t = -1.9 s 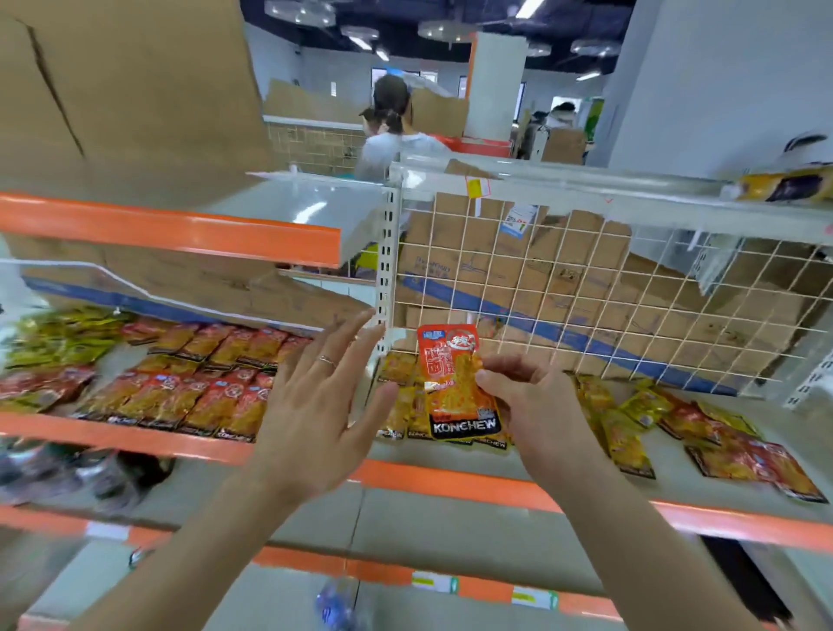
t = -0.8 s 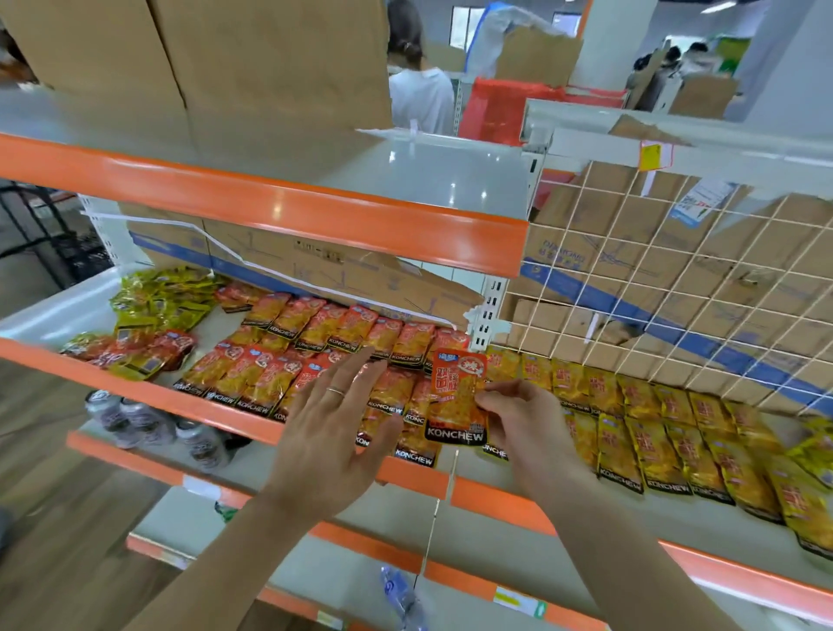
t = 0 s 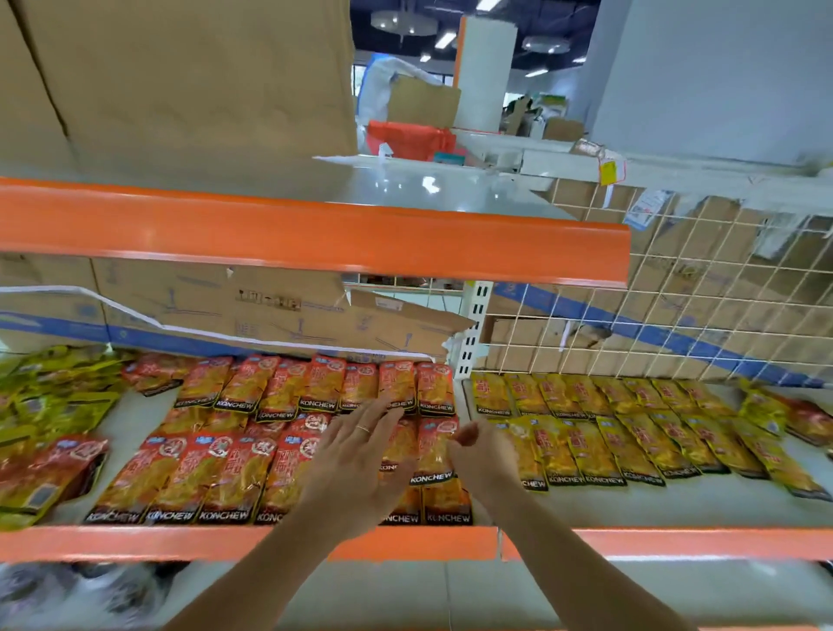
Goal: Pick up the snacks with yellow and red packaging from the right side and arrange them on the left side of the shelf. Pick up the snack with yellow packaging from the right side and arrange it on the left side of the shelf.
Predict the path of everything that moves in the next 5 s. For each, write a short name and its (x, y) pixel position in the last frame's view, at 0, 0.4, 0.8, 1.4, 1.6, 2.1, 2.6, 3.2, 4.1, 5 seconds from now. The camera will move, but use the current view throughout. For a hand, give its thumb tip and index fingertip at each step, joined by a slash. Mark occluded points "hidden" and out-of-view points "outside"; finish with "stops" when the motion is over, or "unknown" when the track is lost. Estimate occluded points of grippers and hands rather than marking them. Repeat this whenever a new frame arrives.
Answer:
yellow KONCHEW snack packet: hidden hidden hidden hidden hidden hidden hidden hidden (28, 420) (76, 414)
left hand: (413, 457)/(400, 402) (420, 452)/(407, 402) (403, 444)/(393, 396) (398, 457)/(388, 415) (387, 461)/(377, 420) (332, 455)/(328, 401) (109, 565)/(110, 475) outside outside outside
right hand: (453, 445)/(454, 442) (430, 457)/(433, 431) (428, 439)/(436, 406) (424, 483)/(428, 440) (417, 479)/(425, 432) (384, 448)/(407, 394) (174, 541)/(211, 452) outside (54, 433)/(54, 401) (76, 412)/(90, 389)

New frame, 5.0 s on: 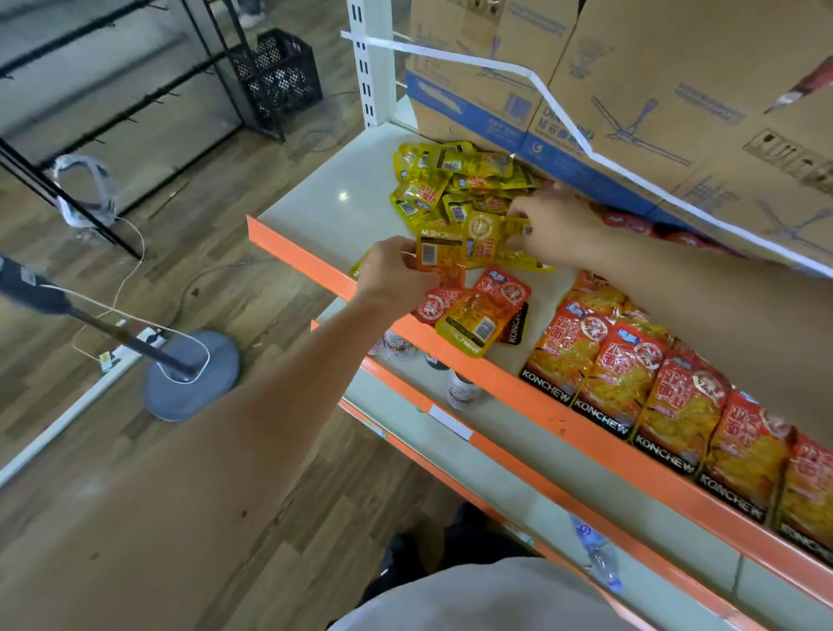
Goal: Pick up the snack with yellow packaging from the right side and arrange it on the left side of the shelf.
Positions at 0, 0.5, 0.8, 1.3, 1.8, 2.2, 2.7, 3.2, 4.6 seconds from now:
red KONCHEW snack packet: (440, 271) (415, 207) (484, 240) (537, 313) (685, 386) outside outside outside hidden
yellow KONCHEW snack packet: (495, 241) (553, 210) (554, 242) (558, 369) (519, 322) (626, 381) outside outside hidden
left hand: (435, 277)/(424, 253) (400, 208)/(399, 207) (466, 242)/(478, 247) (504, 280)/(519, 301) (513, 315)/(522, 315) (620, 363)/(639, 376) outside outside unknown
right hand: (501, 243)/(508, 215) (562, 203)/(562, 191) (567, 238)/(555, 227) (568, 306)/(570, 327) (750, 372)/(701, 342) outside outside outside unknown

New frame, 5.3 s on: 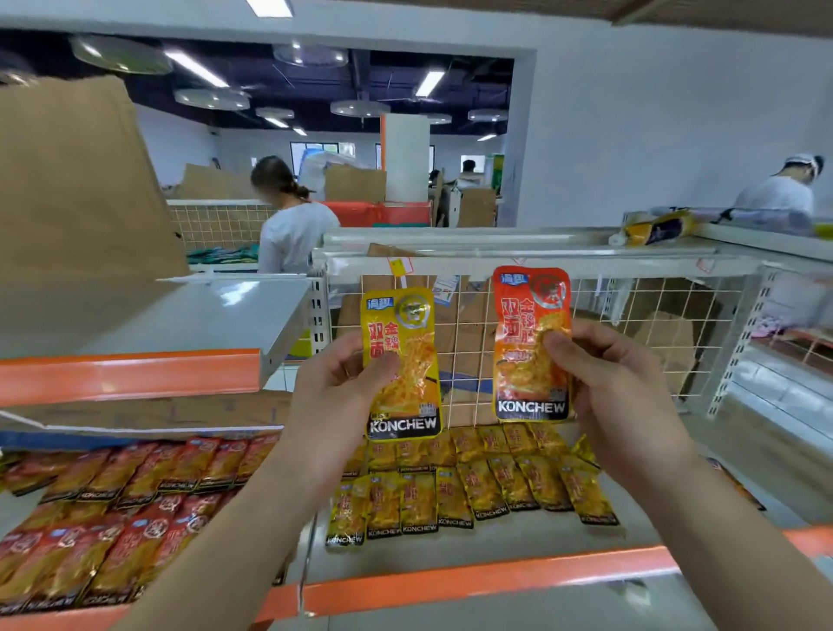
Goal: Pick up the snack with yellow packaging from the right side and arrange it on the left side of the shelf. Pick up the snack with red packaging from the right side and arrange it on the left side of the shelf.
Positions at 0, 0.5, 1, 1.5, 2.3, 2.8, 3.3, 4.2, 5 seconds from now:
red KONCHEW snack packet: (532, 343) (564, 384) (600, 435) (615, 450) (612, 463) (612, 461) (609, 456) (579, 450) (370, 489)
yellow KONCHEW snack packet: (401, 364) (447, 375) (500, 435) (538, 474) (537, 485) (529, 481) (530, 480) (512, 482) (512, 482)
left hand: (401, 351)/(409, 330) (442, 370)/(453, 358) (502, 429)/(507, 429) (544, 457)/(548, 459) (567, 486)/(535, 479) (601, 528)/(572, 509) (603, 524)/(572, 505) (531, 479)/(507, 453) (282, 561)/(259, 516)
right hand: (543, 337)/(536, 337) (575, 383)/(568, 371) (611, 435)/(603, 425) (621, 449)/(617, 443) (614, 465)/(612, 458) (614, 462)/(615, 457) (611, 457)/(609, 451) (581, 446)/(577, 442) (377, 487)/(375, 478)

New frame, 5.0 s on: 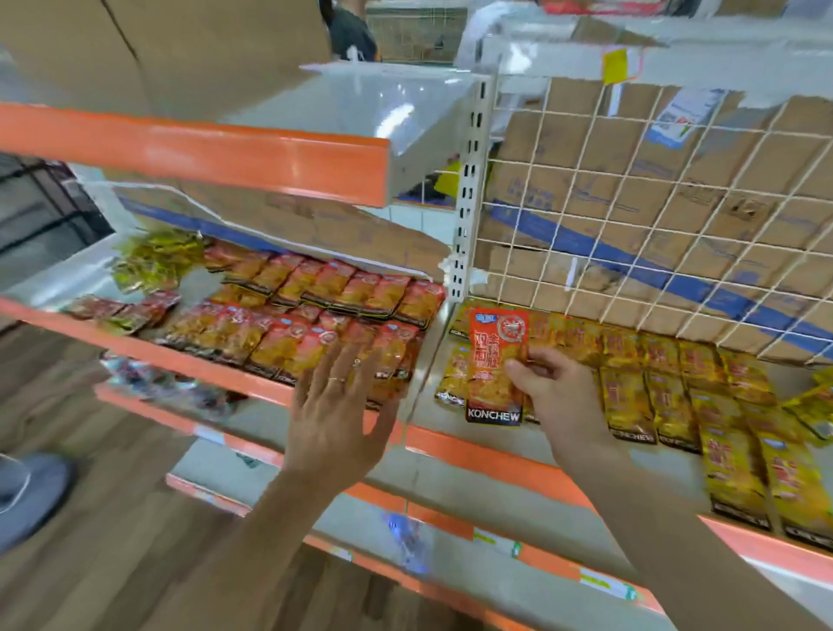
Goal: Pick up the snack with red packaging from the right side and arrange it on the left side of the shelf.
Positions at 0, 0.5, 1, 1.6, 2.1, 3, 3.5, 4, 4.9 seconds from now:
red KONCHEW snack packet: (496, 366) (364, 366) (361, 363) (343, 338) (298, 326) (331, 335) (325, 349) (341, 357) (329, 335)
left hand: (390, 401)/(376, 352) (269, 405)/(264, 356) (298, 379)/(297, 339) (305, 368)/(302, 330) (291, 352)/(298, 315) (287, 365)/(302, 346) (289, 363)/(300, 344) (323, 375)/(345, 353) (254, 344)/(257, 311)
right hand: (504, 365)/(505, 356) (373, 363)/(372, 364) (374, 362)/(365, 364) (354, 339)/(351, 347) (314, 327)/(316, 348) (316, 376)/(331, 364) (328, 374)/(331, 373) (370, 358)/(409, 353) (330, 331)/(326, 335)

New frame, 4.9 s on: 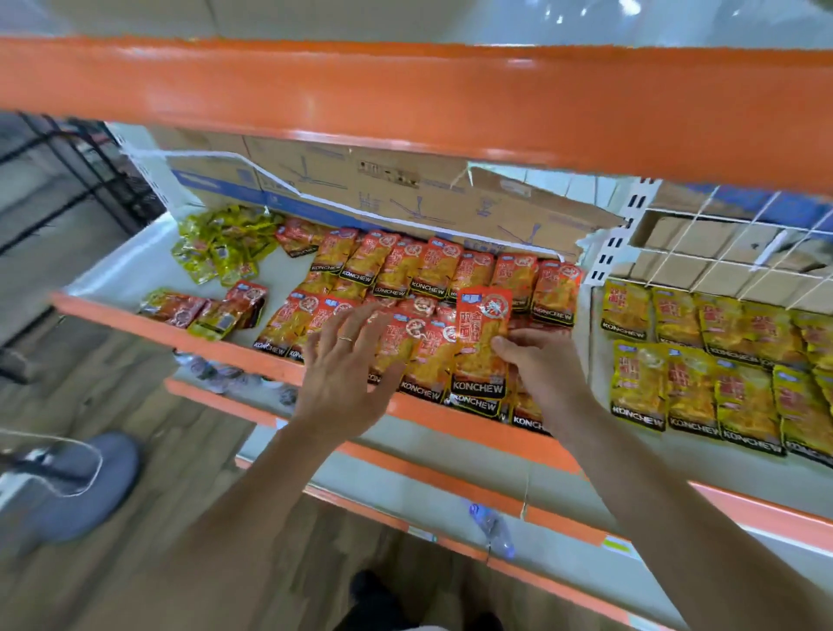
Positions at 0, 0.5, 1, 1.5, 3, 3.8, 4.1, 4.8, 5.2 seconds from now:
red KONCHEW snack packet: (480, 342) (391, 346) (437, 358) (437, 358) (437, 358) (437, 358) (437, 358) hidden hidden
left hand: (399, 359)/(389, 315) (352, 353)/(353, 316) (385, 363)/(394, 337) (401, 363)/(393, 329) (423, 374)/(434, 351) (393, 369)/(418, 344) (401, 358)/(414, 336) (313, 430)/(312, 389) (249, 398)/(252, 362)
right hand: (489, 340)/(487, 346) (392, 339)/(393, 358) (534, 370)/(544, 337) (520, 405)/(539, 374) (507, 388)/(502, 359) (521, 390)/(542, 363) (518, 382)/(540, 360) (374, 393)/(367, 372) (318, 345)/(328, 329)

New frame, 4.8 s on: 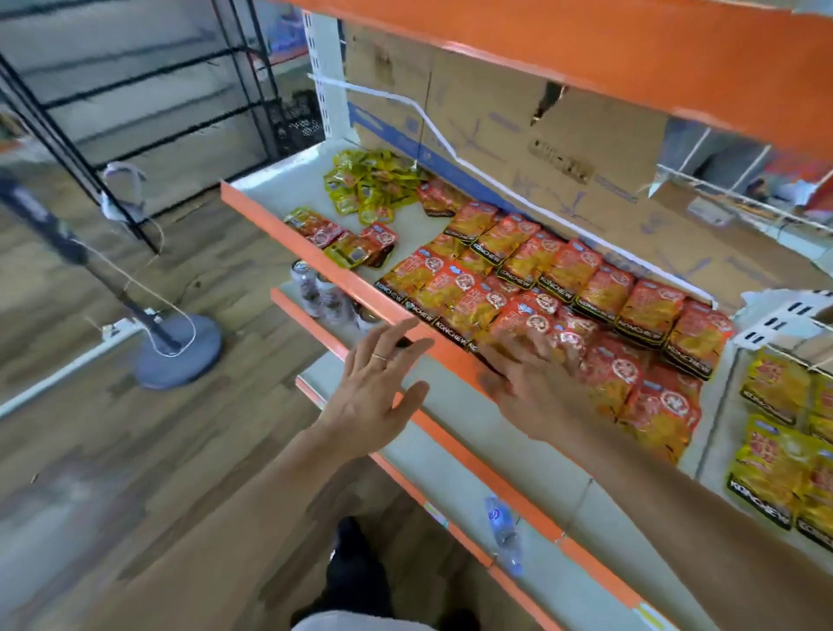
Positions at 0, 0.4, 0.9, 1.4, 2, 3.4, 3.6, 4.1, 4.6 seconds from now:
red KONCHEW snack packet: (361, 246) (361, 246) (361, 246) (368, 243) (308, 182) (443, 258) (512, 292) (641, 372) (625, 371)
red KONCHEW snack packet: hidden hidden (366, 241) (366, 241) (353, 243) (523, 282) (615, 335) (810, 457) (768, 449)
left hand: (424, 381)/(430, 344) (373, 330)/(382, 299) (317, 258)/(321, 224) (370, 258)/(355, 230) (295, 193)/(317, 184) (445, 259)/(452, 250) (514, 294)/(518, 286) (664, 386)/(645, 353) (622, 380)/(643, 353)
right hand: (483, 369)/(477, 347) (451, 305)/(456, 294) (365, 249)/(378, 232) (359, 236)/(380, 235) (369, 234)/(381, 217) (528, 291)/(522, 295) (625, 347)/(616, 353) (819, 475)/(816, 487) (781, 465)/(768, 470)

